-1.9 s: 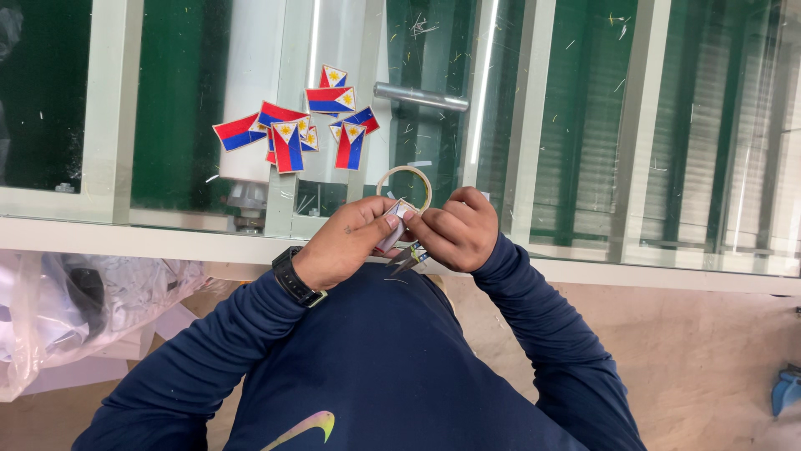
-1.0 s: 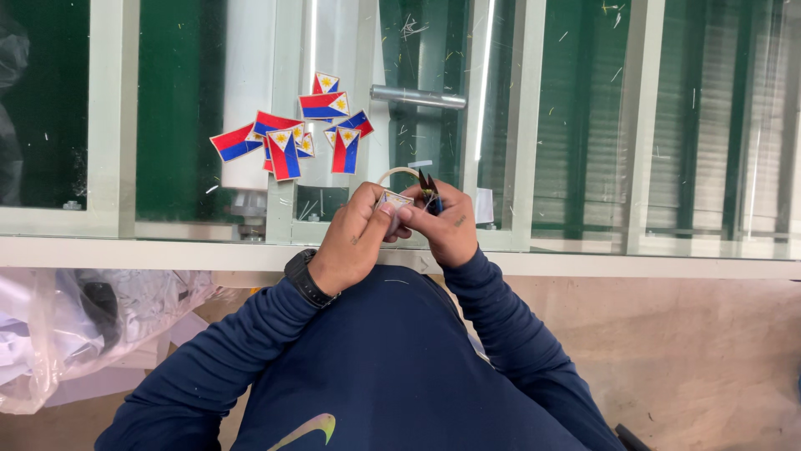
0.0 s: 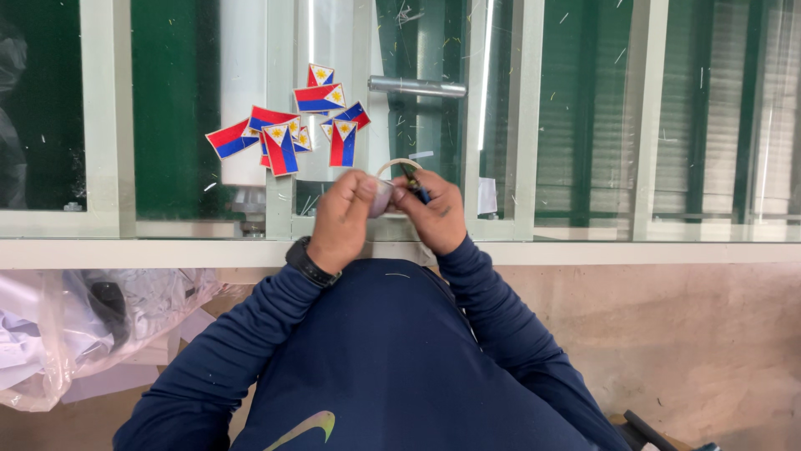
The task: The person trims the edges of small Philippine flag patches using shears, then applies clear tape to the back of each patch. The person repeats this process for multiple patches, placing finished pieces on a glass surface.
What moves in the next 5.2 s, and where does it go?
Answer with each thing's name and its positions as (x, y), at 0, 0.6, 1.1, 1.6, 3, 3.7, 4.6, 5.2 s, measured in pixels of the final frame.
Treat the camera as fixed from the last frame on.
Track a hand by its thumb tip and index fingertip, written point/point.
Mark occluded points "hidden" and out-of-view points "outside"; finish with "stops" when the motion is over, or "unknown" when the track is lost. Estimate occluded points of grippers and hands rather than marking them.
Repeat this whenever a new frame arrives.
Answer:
roll of tape: (400, 184) (399, 178) (407, 192) (417, 193) (417, 195) (406, 214) (399, 218) (399, 215)
small thread snips: (417, 188) (416, 215) (437, 225) (454, 231) (444, 246) (430, 252) stops
Philippine flag patch: (380, 198) (321, 174) (355, 162) (364, 193) (366, 164) (369, 187) (359, 183) (351, 178)
left hand: (372, 179)/(377, 188) (338, 184)/(345, 168) (373, 190)/(371, 184) (373, 170)/(381, 178) (381, 201)/(378, 187) (374, 213)/(365, 211) (363, 216)/(363, 209) (367, 215)/(361, 206)
right hand: (395, 190)/(395, 182) (406, 220)/(401, 204) (414, 229)/(413, 216) (422, 231)/(425, 221) (419, 234)/(419, 224) (415, 252)/(410, 239) stops

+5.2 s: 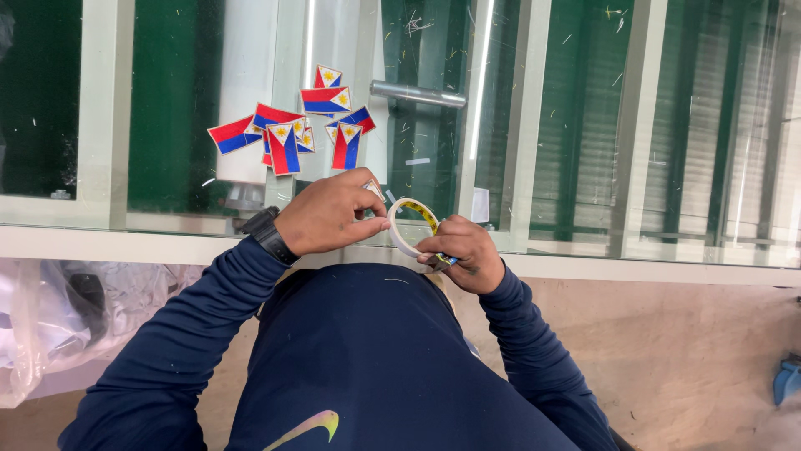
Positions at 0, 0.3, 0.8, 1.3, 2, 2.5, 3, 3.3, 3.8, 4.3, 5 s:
roll of tape: (413, 228) (413, 224) (412, 228) (413, 228) (411, 224) (414, 223) (411, 220) (404, 227) (402, 223) (395, 215) (395, 215)
small thread snips: (441, 261) (439, 262) (431, 264) (429, 265) (437, 257) (438, 254) (437, 251) (435, 224) (407, 218) (400, 218) (445, 190)
Philippine flag patch: (372, 192) (371, 191) (376, 195) (373, 194) (364, 186) (365, 198) (354, 186) (360, 191) (365, 198) (368, 198) (347, 200)
left hand: (385, 227)/(379, 218) (385, 228)/(376, 215) (381, 220)/(378, 216) (381, 222)/(376, 216) (377, 204)/(390, 188) (377, 229)/(381, 212) (375, 209)/(370, 204) (378, 217)/(374, 213) (382, 220)/(375, 215) (383, 221)/(378, 216) (377, 205)/(375, 203)
right hand: (421, 263)/(419, 250) (420, 264)/(418, 250) (428, 262)/(415, 250) (422, 263)/(413, 251) (425, 262)/(420, 249) (426, 259)/(423, 244) (423, 256)/(420, 241) (424, 233)/(431, 215) (413, 233)/(418, 215) (405, 229)/(411, 218) (438, 196)/(441, 184)

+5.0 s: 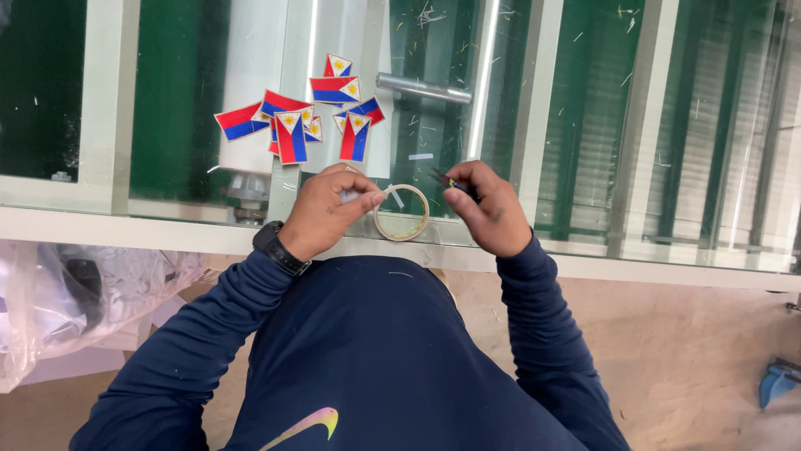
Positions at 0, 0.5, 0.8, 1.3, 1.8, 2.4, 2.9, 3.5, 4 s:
small thread snips: (451, 184) (461, 203) (441, 259) (425, 281) (438, 307) (435, 318) (425, 321) (486, 212) (428, 218)
Philippine flag patch: (349, 192) (379, 203) (397, 207) (413, 216) (425, 245) (417, 269) (409, 275) (407, 213) (393, 202)
left hand: (380, 197)/(378, 196) (379, 180)/(406, 163) (387, 222)/(398, 143) (404, 226)/(418, 155) (428, 232)/(459, 199) (433, 258)/(467, 225) (434, 268)/(472, 248) (397, 205)/(407, 143) (401, 188)/(424, 178)
right hand: (444, 190)/(447, 178) (433, 200)/(433, 199) (421, 223)/(431, 221) (411, 240)/(412, 236) (426, 258)/(416, 260) (421, 274)/(412, 273) (409, 277)/(400, 278) (472, 221)/(444, 207) (398, 225)/(393, 216)

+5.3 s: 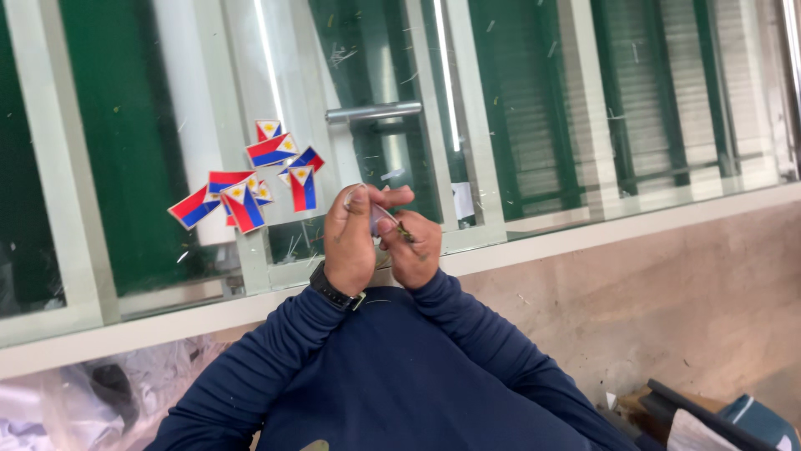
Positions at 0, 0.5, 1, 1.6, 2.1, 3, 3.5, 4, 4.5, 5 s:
small thread snips: (404, 233) (437, 218) (420, 208) (410, 200) (436, 214) (422, 227) (424, 223) (430, 210) stops
Philippine flag patch: (380, 220) (372, 208) (370, 204) (352, 197) (376, 215) (394, 224) (397, 221) (400, 209) stops
left hand: (356, 191)/(382, 200) (339, 177)/(363, 186) (336, 180)/(363, 182) (317, 167)/(321, 139) (381, 223)/(392, 217) (403, 233)/(415, 226) (406, 230)/(418, 222) (412, 222)/(421, 214) stops
right hand: (387, 222)/(384, 234) (412, 222)/(405, 201) (392, 213)/(388, 211) (376, 207)/(378, 209) (436, 221)/(427, 200) (424, 239)/(419, 211) (423, 237)/(422, 207) (428, 223)/(426, 195) stops

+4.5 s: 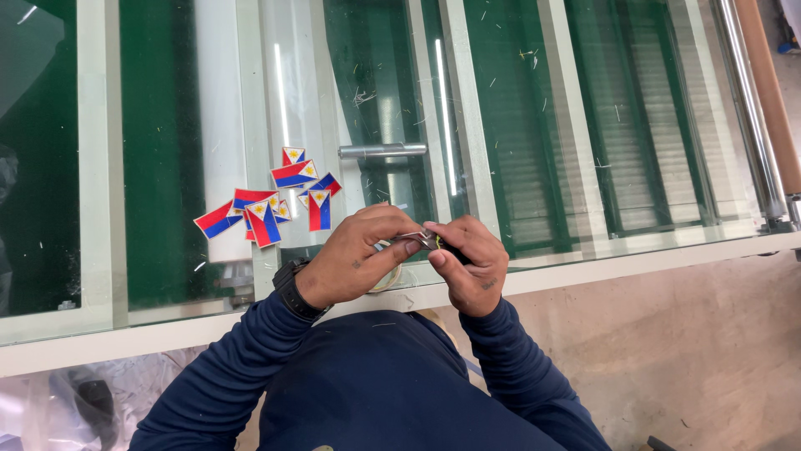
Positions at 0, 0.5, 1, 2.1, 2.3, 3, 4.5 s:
small thread snips: (433, 241) (435, 243) (446, 232) (445, 233) (445, 250) (524, 281) (394, 291)
Philippine flag patch: (407, 239) (407, 239) (414, 237) (390, 234) (399, 250) (550, 208) (550, 208)
left hand: (413, 245)/(421, 244) (415, 245)/(422, 243) (415, 246)/(424, 242) (397, 237)/(404, 238) (405, 260)/(403, 241) (341, 265)/(339, 255) (339, 255)/(338, 251)
right hand: (428, 253)/(431, 225) (428, 252)/(431, 228) (452, 241)/(441, 221) (454, 234)/(432, 226) (411, 263)/(414, 243) (517, 280)/(521, 263) (376, 294)/(386, 270)

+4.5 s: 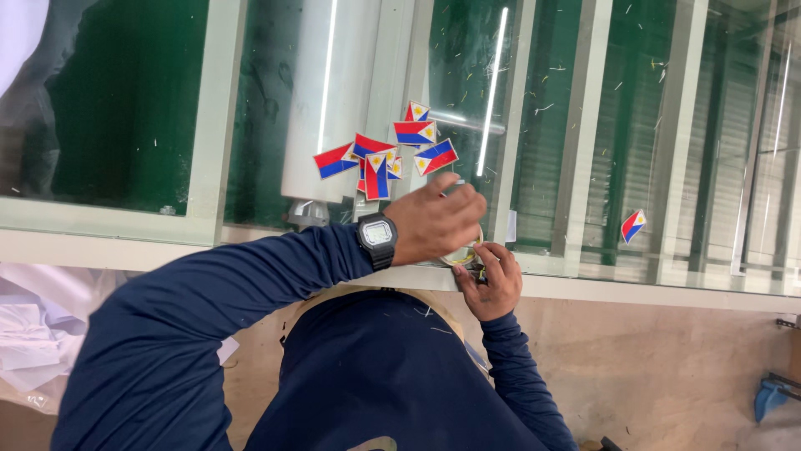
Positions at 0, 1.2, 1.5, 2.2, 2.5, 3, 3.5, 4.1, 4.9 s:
small thread snips: (478, 269) (492, 224) (487, 216) (546, 212) (510, 222) (513, 234) (497, 235) (510, 239) (514, 236)
Philippine flag patch: (453, 189) (447, 223) (439, 217) (463, 233) (459, 228) (450, 229) (462, 249) (465, 247) (480, 248)
left hand: (459, 227)/(459, 223) (425, 202)/(439, 223) (416, 202)/(434, 215) (446, 240)/(447, 234) (447, 234)/(447, 224) (452, 207)/(460, 199) (467, 223)/(478, 221) (470, 224)/(480, 219) (472, 235)/(486, 213)
right hand: (457, 267)/(477, 248) (471, 229)/(458, 225) (464, 216)/(460, 219) (512, 205)/(502, 210) (472, 223)/(476, 215) (494, 235)/(512, 212) (486, 242)/(516, 223) (497, 241)/(525, 224) (495, 237)/(527, 220)

